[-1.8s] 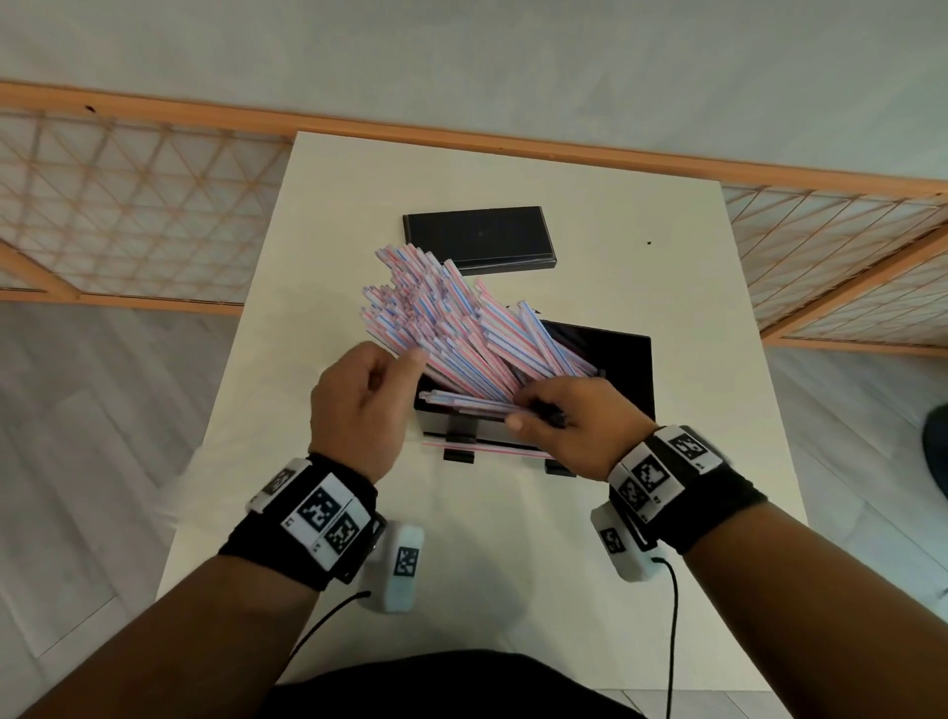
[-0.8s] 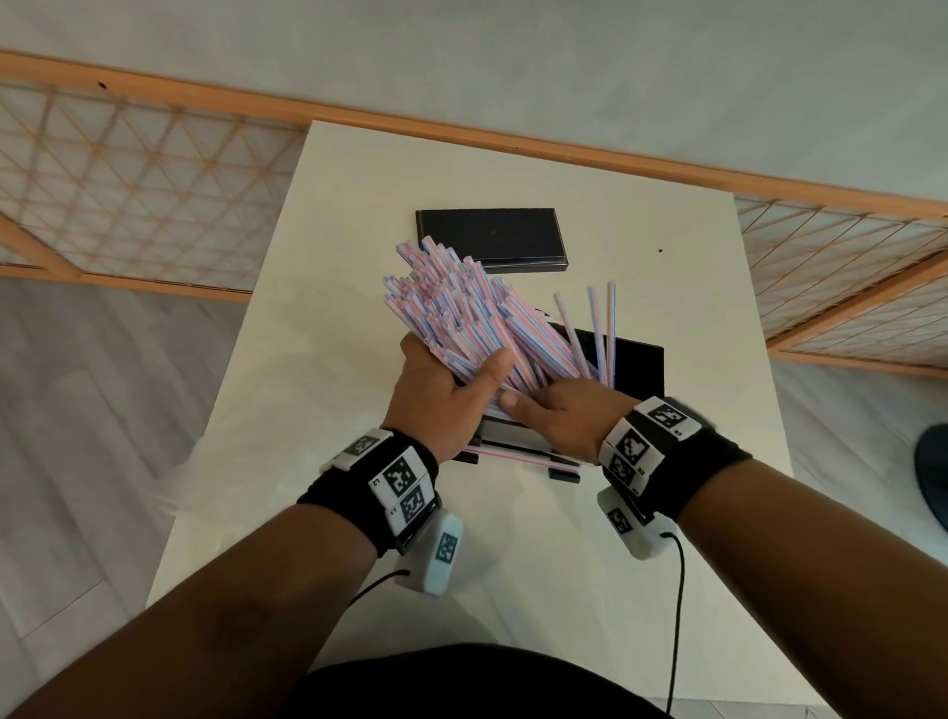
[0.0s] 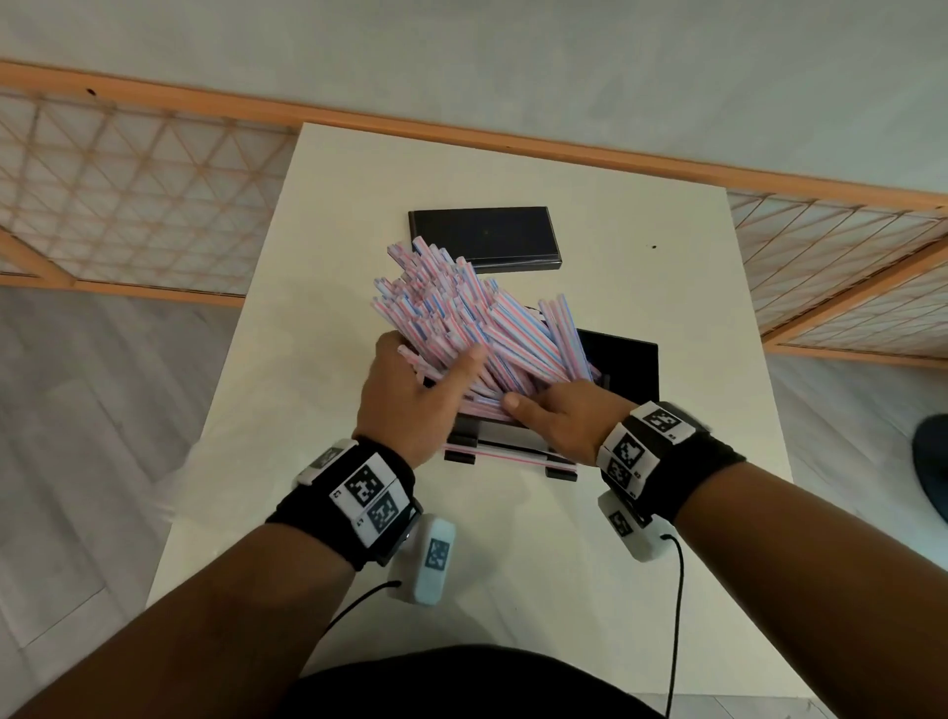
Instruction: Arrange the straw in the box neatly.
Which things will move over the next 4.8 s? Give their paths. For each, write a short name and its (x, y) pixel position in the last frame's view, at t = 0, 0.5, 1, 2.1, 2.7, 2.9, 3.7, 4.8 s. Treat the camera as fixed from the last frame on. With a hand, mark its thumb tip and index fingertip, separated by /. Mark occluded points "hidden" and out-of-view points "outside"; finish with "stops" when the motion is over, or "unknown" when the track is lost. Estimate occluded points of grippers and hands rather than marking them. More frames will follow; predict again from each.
left hand: (481, 349)/(433, 340) (458, 331)/(425, 337) (444, 325)/(413, 341) (444, 317)/(430, 305) (424, 312)/(416, 324) (421, 312)/(403, 310) (439, 325)/(414, 310) (470, 331)/(436, 316)
right hand: (502, 392)/(550, 439) (476, 408)/(525, 442) (487, 411)/(525, 429) (467, 405)/(509, 423) (476, 419)/(505, 421) (470, 422)/(490, 414) (460, 434)/(507, 429) (456, 435)/(504, 422)

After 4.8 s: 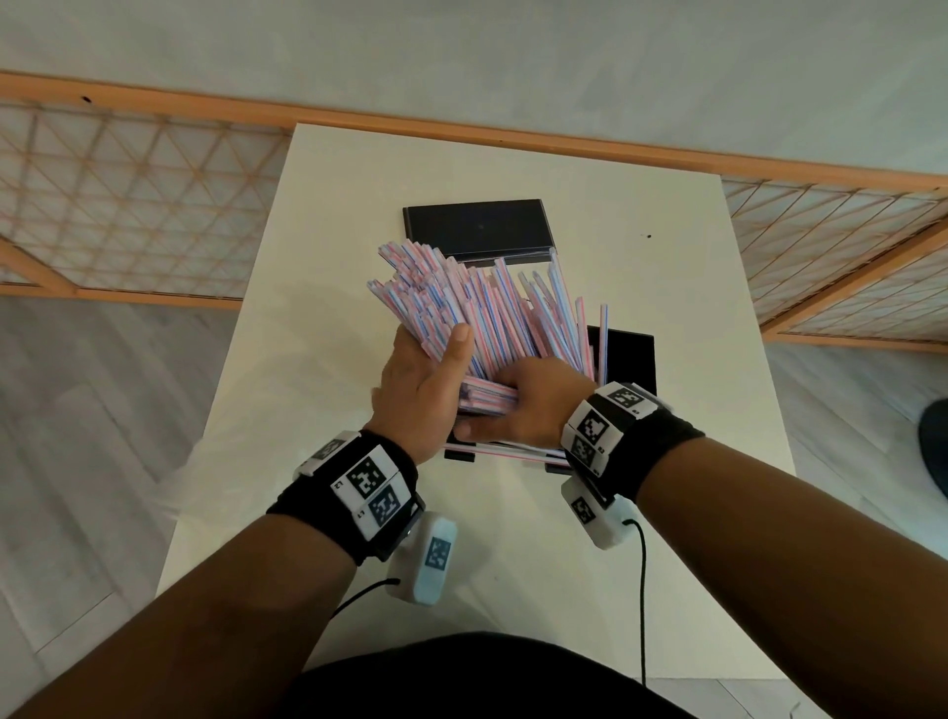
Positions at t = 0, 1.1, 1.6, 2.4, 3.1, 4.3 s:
left hand: (463, 320)/(431, 309) (478, 380)/(440, 356) (483, 379)/(442, 349) (486, 381)/(449, 344) (491, 389)/(457, 344) (484, 380)/(452, 342)
right hand: (454, 425)/(501, 412) (518, 437)/(546, 421) (522, 384)/(577, 364) (523, 385)/(527, 365) (560, 409)/(601, 370) (556, 380)/(572, 365)

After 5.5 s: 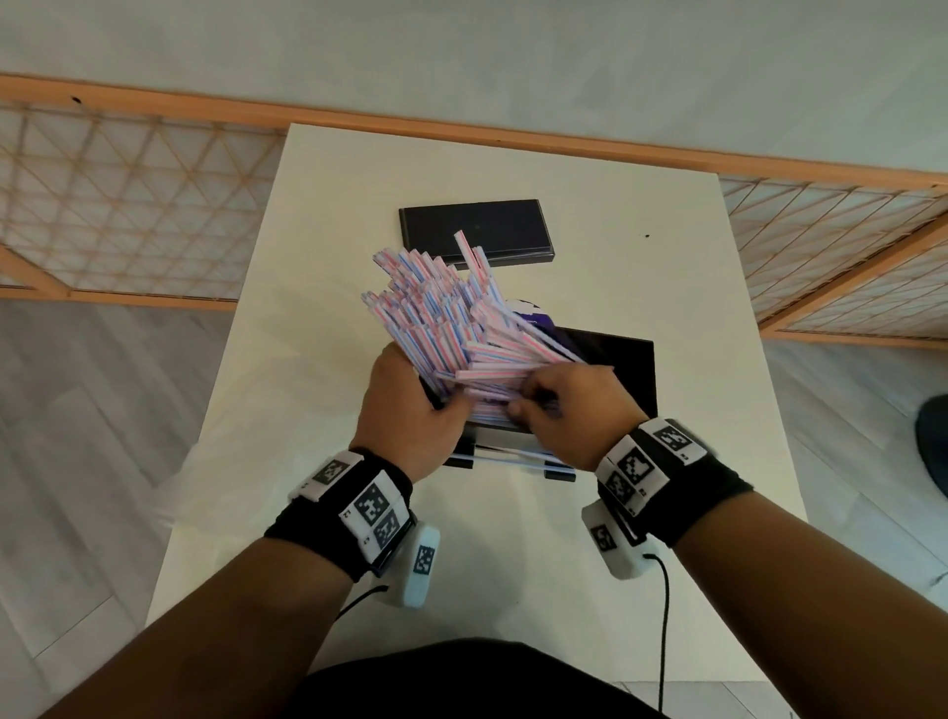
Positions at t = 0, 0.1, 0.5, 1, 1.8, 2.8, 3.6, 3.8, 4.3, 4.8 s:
left hand: (468, 382)/(468, 355) (465, 380)/(465, 354) (468, 344)/(448, 316) (436, 311)/(412, 307) (449, 281)/(418, 297) (421, 281)/(389, 295) (439, 314)/(407, 316) (446, 315)/(407, 315) (498, 363)/(422, 333) (492, 379)/(428, 344)
right hand: (509, 405)/(534, 414) (504, 403)/(528, 412) (500, 398)/(516, 417) (470, 437)/(495, 407) (456, 426)/(471, 382) (456, 434)/(490, 418) (446, 455)/(494, 426) (446, 458)/(501, 431) (463, 476)/(471, 386) (457, 455)/(461, 413)

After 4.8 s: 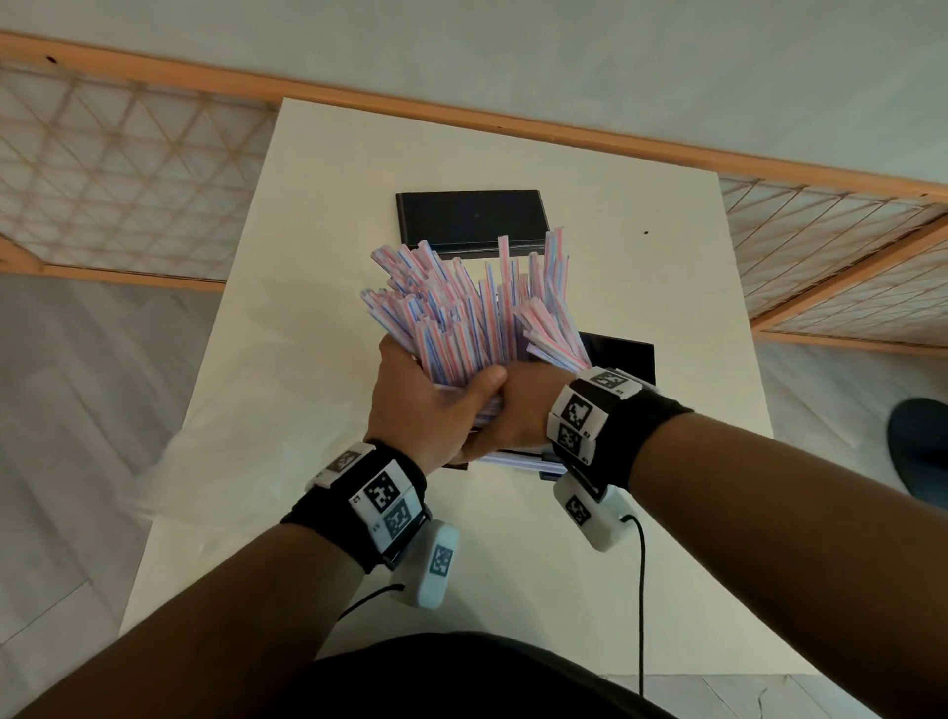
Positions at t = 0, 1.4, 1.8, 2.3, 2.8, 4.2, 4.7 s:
left hand: (492, 374)/(427, 336) (470, 379)/(432, 365) (471, 372)/(433, 361) (481, 369)/(437, 375) (378, 307)/(402, 308) (493, 378)/(434, 344) (493, 385)/(445, 345)
right hand: (454, 451)/(458, 408) (601, 409)/(604, 374) (528, 395)/(548, 359) (542, 354)/(559, 346) (555, 394)/(530, 374) (504, 378)/(539, 374) (539, 342)/(556, 354)

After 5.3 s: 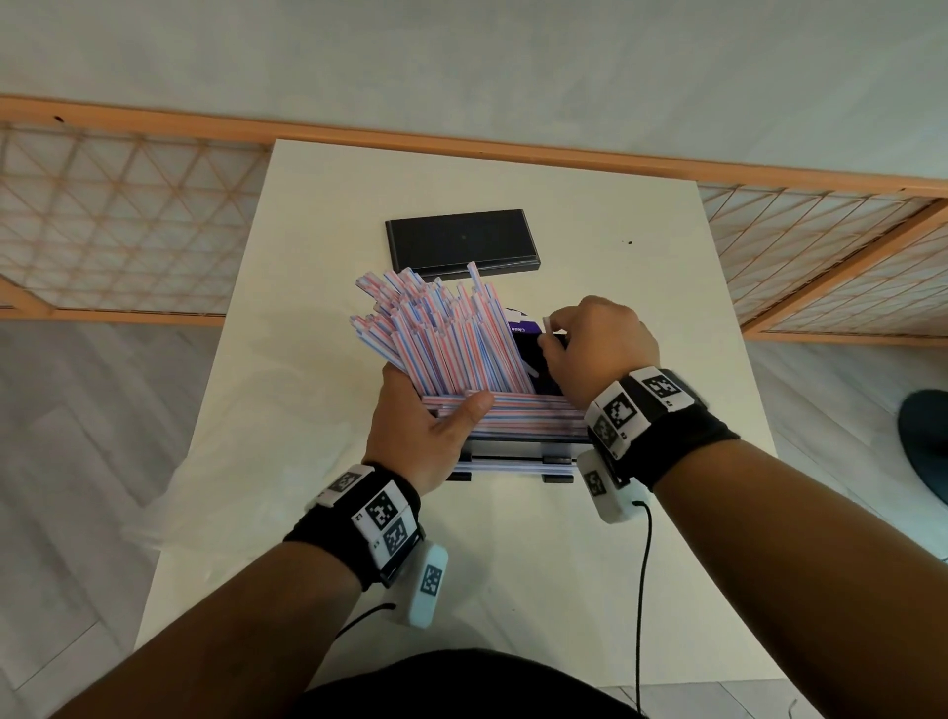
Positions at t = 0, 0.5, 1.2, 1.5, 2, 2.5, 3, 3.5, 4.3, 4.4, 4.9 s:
bunch of pink and blue striped straws: (453, 351) (453, 351) (452, 338) (463, 325) (451, 352) (440, 351) (449, 357) stops
left hand: (483, 397)/(435, 358) (485, 392)/(435, 359) (479, 360)/(459, 306) (504, 348)/(474, 290) (445, 333)/(424, 316) (483, 363)/(471, 346) (488, 390)/(443, 352) (488, 397)/(439, 357) (493, 404)/(452, 364) (492, 401)/(454, 366) (479, 379)/(441, 336)
right hand: (546, 326)/(550, 332) (538, 301)/(532, 301) (479, 384)/(514, 376) (504, 382)/(494, 323) (517, 423)/(538, 370) (510, 413)/(520, 420) (503, 459)/(522, 416) (502, 459)/(538, 436) (515, 404)/(527, 400) (523, 413)/(531, 407) (535, 382)/(533, 365)

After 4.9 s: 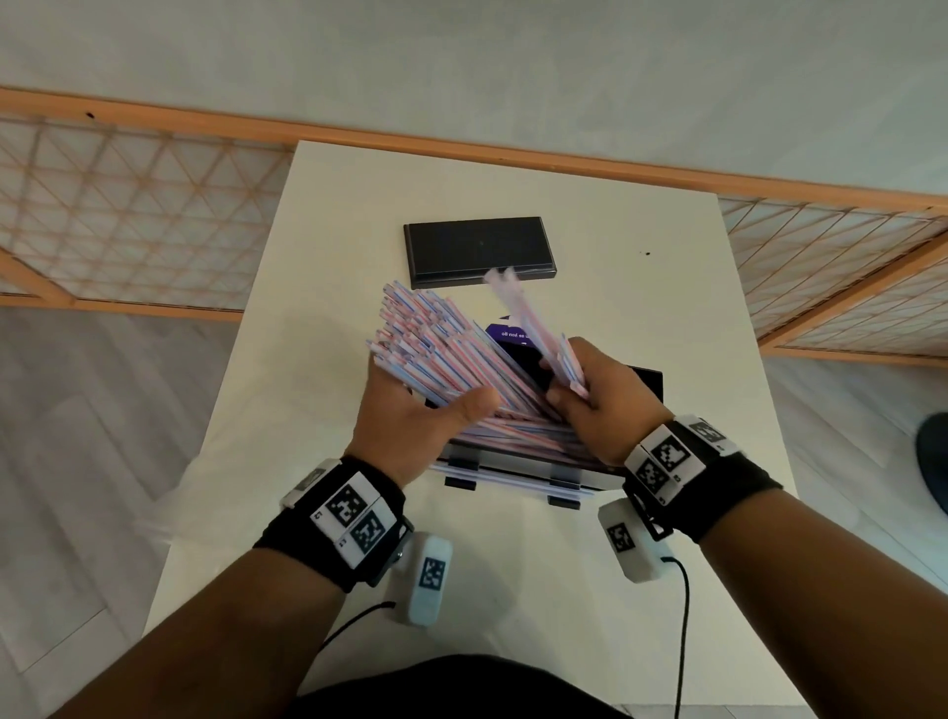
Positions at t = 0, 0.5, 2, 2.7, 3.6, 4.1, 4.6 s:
bunch of pink and blue striped straws: (467, 368) (472, 378) (473, 359) (489, 352) (466, 363) (485, 370) (486, 378)
left hand: (495, 388)/(457, 342) (396, 270)/(400, 209) (494, 329)/(454, 309) (520, 354)/(519, 319) (419, 303)/(384, 302) (555, 329)/(517, 237) (465, 286)/(438, 232)
right hand: (548, 391)/(547, 375) (506, 402)/(547, 412) (507, 420)/(534, 398) (514, 406)/(511, 352) (529, 404)/(521, 390) (528, 411)/(529, 403) (481, 440)/(525, 422)

